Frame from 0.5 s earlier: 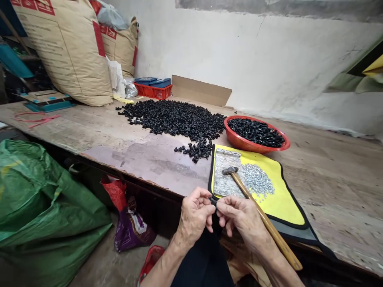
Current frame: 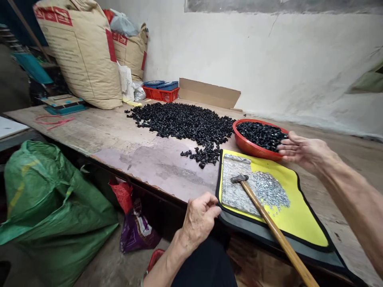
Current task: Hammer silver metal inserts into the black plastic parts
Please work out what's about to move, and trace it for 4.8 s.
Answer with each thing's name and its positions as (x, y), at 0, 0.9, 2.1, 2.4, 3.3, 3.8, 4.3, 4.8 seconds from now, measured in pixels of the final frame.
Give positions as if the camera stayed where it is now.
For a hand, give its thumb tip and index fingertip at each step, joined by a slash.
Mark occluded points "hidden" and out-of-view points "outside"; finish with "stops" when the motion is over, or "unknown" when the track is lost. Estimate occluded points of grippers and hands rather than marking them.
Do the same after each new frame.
wooden-handled hammer: (266, 218) (266, 218) (266, 218) (266, 218) (266, 218) (256, 199) (260, 212) (257, 208)
small black plastic part: hidden (186, 168) (236, 227) (226, 225) (229, 229) (229, 204) (225, 187) (224, 186)
tiny silver metal insert: hidden hidden (240, 223) (229, 223) (232, 229) (229, 204) (227, 187) (226, 186)
left hand: (215, 207)/(216, 204) (186, 166)/(185, 165) (241, 232)/(228, 222) (235, 233)/(224, 225) (234, 232)/(229, 227) (234, 208)/(227, 203) (223, 189)/(222, 186) (223, 189)/(222, 187)

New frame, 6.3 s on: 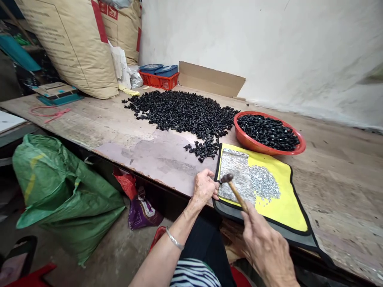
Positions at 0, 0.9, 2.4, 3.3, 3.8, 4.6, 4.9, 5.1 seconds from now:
wooden-handled hammer: (241, 201) (244, 197) (251, 209) stops
small black plastic part: hidden hidden (191, 152) (199, 163) (225, 189) (237, 198) (233, 199) (231, 199)
tiny silver metal insert: hidden hidden hidden hidden hidden (248, 204) (236, 200) (234, 200)
left hand: (219, 184)/(215, 178) (218, 189)/(214, 183) (189, 154)/(191, 154) (202, 163)/(197, 165) (230, 191)/(221, 187) (243, 202)/(233, 196) (238, 202)/(230, 196) (236, 202)/(228, 197)
right hand: (247, 216)/(246, 198) (244, 202)/(244, 195) (256, 188)/(256, 190) (260, 186)/(260, 189) (263, 186)/(261, 183) (253, 204)/(252, 208) (238, 202)/(239, 207) (235, 201)/(237, 206)

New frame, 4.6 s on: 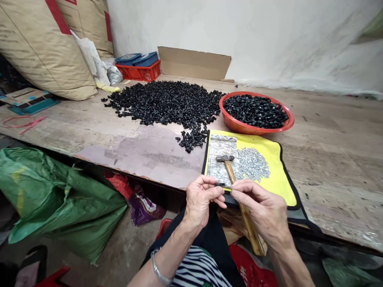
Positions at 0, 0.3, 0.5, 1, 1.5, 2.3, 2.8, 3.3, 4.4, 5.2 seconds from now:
small black plastic part: (220, 185) (216, 186) (215, 187) (215, 189) (212, 196) (216, 195) (213, 195) (212, 195) (206, 194) (203, 176)
tiny silver metal insert: (231, 189) (220, 187) (218, 187) (217, 188) (214, 195) (219, 196) (216, 195) (214, 196) (208, 195) (205, 175)
left hand: (225, 188)/(216, 183) (221, 188)/(214, 184) (218, 189)/(212, 185) (218, 195)/(213, 190) (216, 199)/(213, 197) (219, 197)/(215, 195) (216, 197)/(211, 195) (214, 197)/(208, 196) (207, 196)/(202, 195) (204, 175)/(200, 175)
right hand: (235, 189)/(235, 192) (221, 189)/(223, 193) (219, 188)/(221, 192) (217, 190)/(221, 193) (215, 197)/(219, 196) (248, 172)/(248, 167) (258, 178)/(255, 177) (253, 173)/(249, 171) (252, 165)/(249, 164) (234, 190)/(238, 183)

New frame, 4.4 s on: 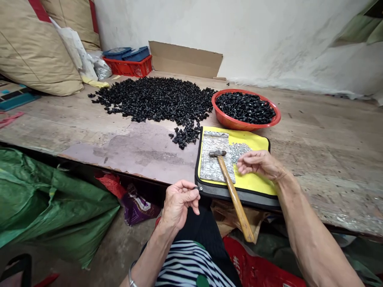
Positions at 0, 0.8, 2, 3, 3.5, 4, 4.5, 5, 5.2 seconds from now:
wooden-handled hammer: (232, 191) (228, 181) (220, 176) (210, 184) (224, 177) (209, 183) (210, 185) (219, 175) (220, 174)
small black plastic part: (199, 188) (196, 170) (198, 166) (196, 165) (198, 166) (196, 166) (197, 166) (194, 168) (204, 177)
tiny silver metal insert: (200, 188) (197, 170) (200, 166) (200, 165) (200, 165) (199, 166) (197, 167) (196, 167) hidden
left hand: (200, 190)/(195, 189) (196, 170)/(192, 170) (200, 168)/(196, 167) (200, 168)/(195, 164) (198, 169)/(195, 163) (198, 169)/(194, 162) (198, 169)/(194, 162) (193, 172)/(189, 165) (203, 181)/(200, 171)
right hand: (242, 159)/(240, 158) (226, 183)/(229, 177) (227, 192)/(226, 176) (223, 195)/(222, 180) (225, 195)/(227, 176) (222, 195)/(221, 180) (221, 196)/(223, 181) (226, 178)/(223, 174) (211, 174)/(209, 177)

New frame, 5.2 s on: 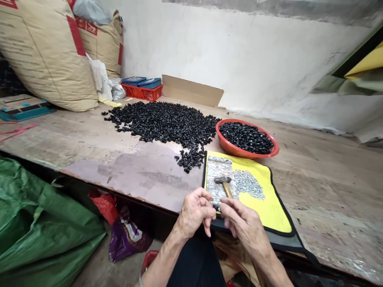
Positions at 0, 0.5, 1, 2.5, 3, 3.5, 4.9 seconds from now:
small black plastic part: hidden hidden (178, 159) (228, 219) (226, 229) (225, 222) (223, 214)
tiny silver metal insert: hidden hidden hidden (230, 217) (229, 217) (227, 218) (224, 211)
left hand: (215, 211)/(211, 199) (200, 196)/(199, 192) (177, 157)/(178, 155) (233, 222)/(226, 219) (229, 223)/(223, 221) (226, 218)/(222, 217) (223, 213)/(221, 214)
right hand: (223, 204)/(220, 207) (253, 129)/(245, 134) (248, 189)/(247, 188) (233, 222)/(231, 220) (234, 238)/(229, 235) (229, 220)/(230, 224) (227, 209)/(227, 207)

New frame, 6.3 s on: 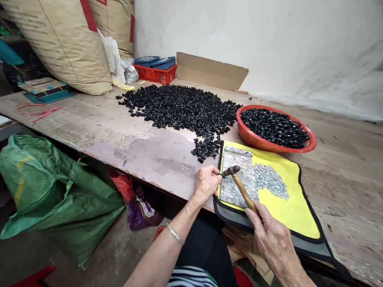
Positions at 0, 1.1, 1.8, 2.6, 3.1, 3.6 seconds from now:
wooden-handled hammer: (246, 197) (243, 193) (245, 194) (242, 202) (240, 196) (238, 192)
small black plastic part: (220, 175) (222, 176) (222, 175) (219, 177) (223, 191) (230, 201)
left hand: (221, 179)/(221, 177) (220, 179)/(220, 172) (220, 179)/(218, 172) (218, 180)/(215, 172) (225, 194)/(217, 185) (233, 204)/(224, 193)
right hand: (249, 210)/(248, 202) (253, 211)/(250, 196) (251, 213)/(250, 196) (242, 213)/(242, 200) (246, 205)/(242, 194) (244, 207)/(236, 202)

